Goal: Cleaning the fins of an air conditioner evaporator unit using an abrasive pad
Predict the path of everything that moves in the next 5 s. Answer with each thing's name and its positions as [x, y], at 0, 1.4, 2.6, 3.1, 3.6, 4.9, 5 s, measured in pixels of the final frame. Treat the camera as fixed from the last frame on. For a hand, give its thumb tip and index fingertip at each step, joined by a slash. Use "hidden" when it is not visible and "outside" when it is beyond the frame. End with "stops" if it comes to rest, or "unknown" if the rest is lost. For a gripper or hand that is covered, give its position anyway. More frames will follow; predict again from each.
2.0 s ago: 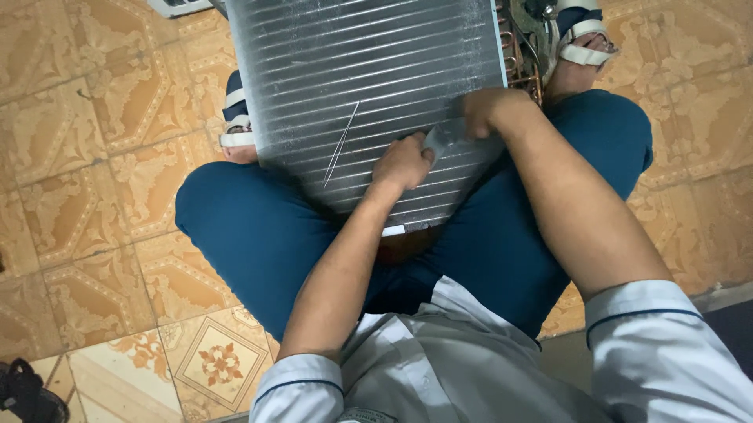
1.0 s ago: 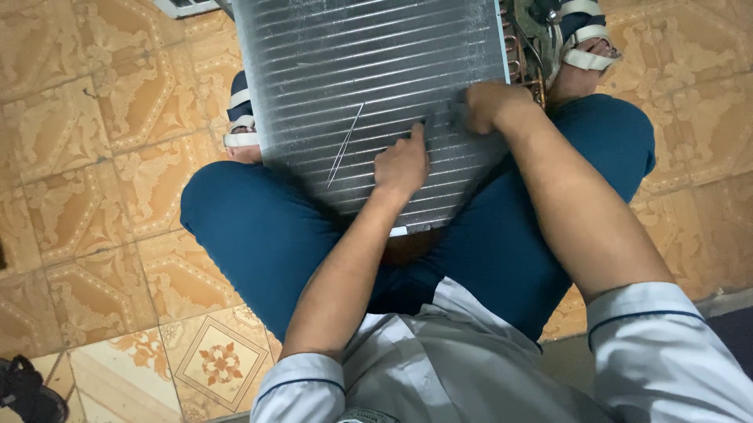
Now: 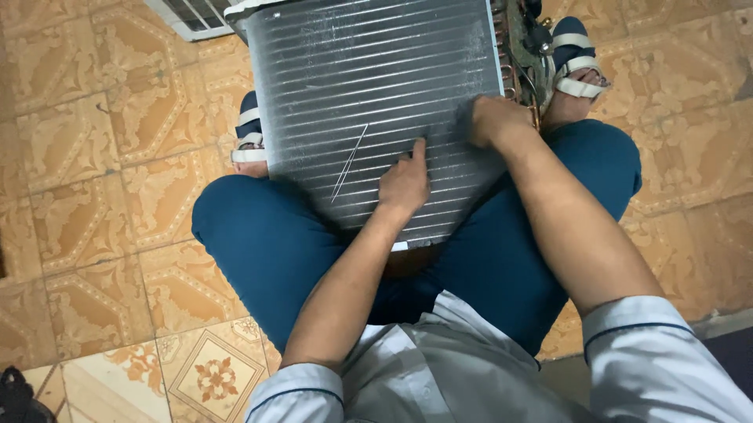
grey abrasive pad strip: [449, 129] [447, 133] [444, 156] stops
left hand: [419, 180]/[419, 144] [423, 179]/[410, 158] [421, 191]/[417, 170] [427, 181]/[421, 171] [429, 180]/[421, 164] [432, 182]/[427, 168] [431, 181]/[427, 168]
right hand: [484, 129]/[487, 122] [492, 138]/[491, 127] [468, 150]/[488, 147] stops

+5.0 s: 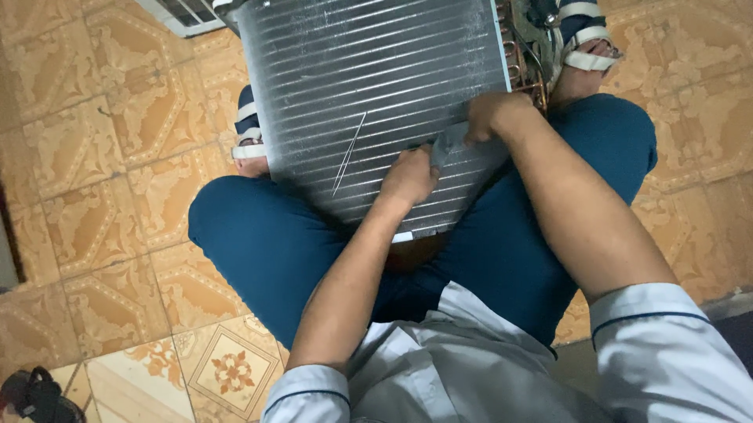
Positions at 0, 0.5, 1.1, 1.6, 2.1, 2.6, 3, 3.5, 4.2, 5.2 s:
grey abrasive pad strip: [448, 140] [448, 141] [451, 131] [445, 137] [448, 153] stops
right hand: [474, 140]/[491, 131] [471, 143]/[486, 134] [467, 138]/[483, 131] [469, 140]/[489, 128] [470, 153]/[486, 137] [470, 155]/[486, 137] [471, 156]/[484, 143] stops

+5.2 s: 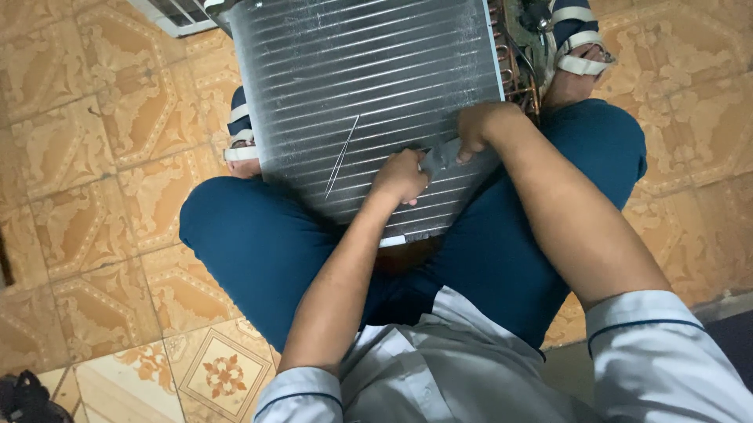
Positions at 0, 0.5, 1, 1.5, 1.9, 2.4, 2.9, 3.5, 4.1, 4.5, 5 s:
grey abrasive pad strip: [441, 157] [441, 154] [440, 135] [442, 105] [445, 106] [453, 108] stops
left hand: [422, 177]/[424, 165] [428, 175]/[427, 163] [413, 168]/[409, 160] [412, 152]/[411, 126] [428, 157]/[425, 119] [440, 156]/[442, 133] [439, 157]/[441, 138] [442, 157]/[443, 134] [444, 157]/[445, 134] [443, 157]/[440, 132] [438, 157]/[441, 129]
right hand: [465, 155]/[478, 145] [461, 160]/[476, 150] [465, 142]/[482, 141] [484, 103]/[478, 93] [486, 110]/[481, 97] [486, 106]/[478, 95] [486, 109]/[487, 101] [491, 106]/[486, 96] [496, 114]/[491, 104] [487, 107]/[485, 102] [491, 112]/[475, 97]

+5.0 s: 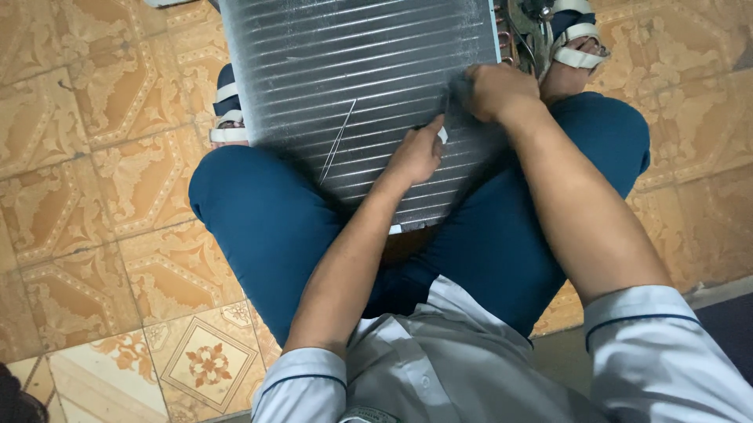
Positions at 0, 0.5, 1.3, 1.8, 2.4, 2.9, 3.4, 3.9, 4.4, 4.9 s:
left hand: [434, 147]/[438, 119] [424, 140]/[427, 114] [440, 138]/[447, 126] [443, 140]/[445, 111] [429, 135]/[427, 109] [432, 139]/[428, 109] [437, 137]/[433, 109] [434, 132]/[431, 99] [433, 137]/[429, 109] [431, 140]/[436, 112]
right hand: [489, 103]/[473, 87] [486, 100]/[483, 83] [483, 101]/[483, 89] [480, 96]/[471, 88] [493, 97]/[484, 79] [493, 104]/[478, 83] [479, 97]/[476, 86] [461, 90]/[471, 77] [481, 96]/[480, 81] [489, 93]/[484, 83]

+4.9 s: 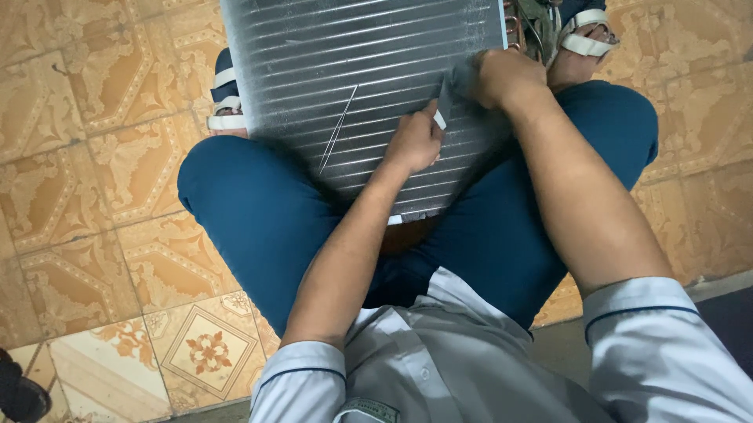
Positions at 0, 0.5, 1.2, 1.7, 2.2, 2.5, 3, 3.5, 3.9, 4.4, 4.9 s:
grey abrasive pad strip: [454, 86] [454, 86] [456, 87] [448, 79] [447, 93] [449, 95] [448, 99] [449, 98] [447, 104] stops
left hand: [435, 133]/[439, 104] [440, 132]/[443, 105] [437, 133]/[437, 103] [426, 123]/[427, 94] [421, 126]/[422, 112] [425, 128]/[425, 109] [423, 132]/[422, 116] [423, 133]/[423, 116] [424, 134]/[423, 116] [424, 138]/[425, 119] [433, 140]/[434, 122]
right hand: [493, 85]/[488, 75] [492, 91]/[478, 70] [486, 93]/[479, 80] [490, 87]/[493, 82] [485, 98]/[495, 88] [487, 104]/[495, 93] [485, 104]/[494, 94] [484, 107]/[495, 96] [485, 107]/[493, 96] [482, 113]/[491, 105] [483, 100]/[488, 106]

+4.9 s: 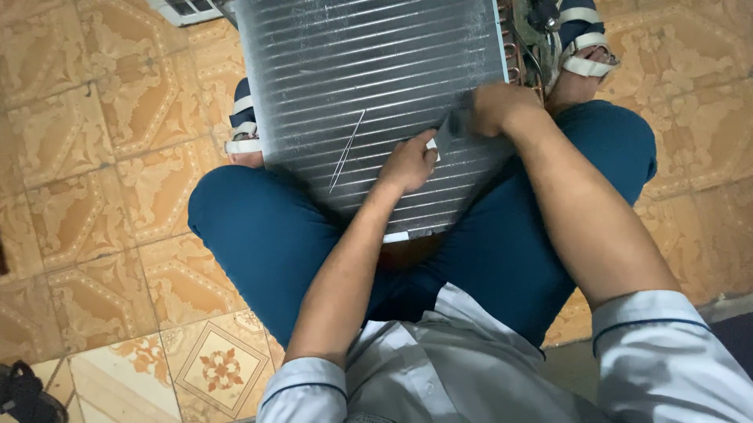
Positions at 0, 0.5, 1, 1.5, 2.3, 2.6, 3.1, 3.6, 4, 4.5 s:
left hand: [436, 156]/[437, 139] [423, 148]/[428, 134] [426, 150]/[429, 135] [427, 148]/[426, 130] [432, 147]/[442, 130] [428, 141]/[436, 126] [432, 144]/[433, 129] [433, 144]/[432, 128] [430, 138]/[431, 123] [431, 146]/[431, 132]
right hand: [485, 117]/[490, 122] [489, 125]/[499, 110] [483, 128]/[497, 113] [484, 128]/[496, 114] [473, 126]/[487, 114] [487, 116]/[493, 107] [484, 121]/[494, 107] [483, 123]/[492, 106] [483, 117]/[493, 102] [482, 126]/[495, 109]

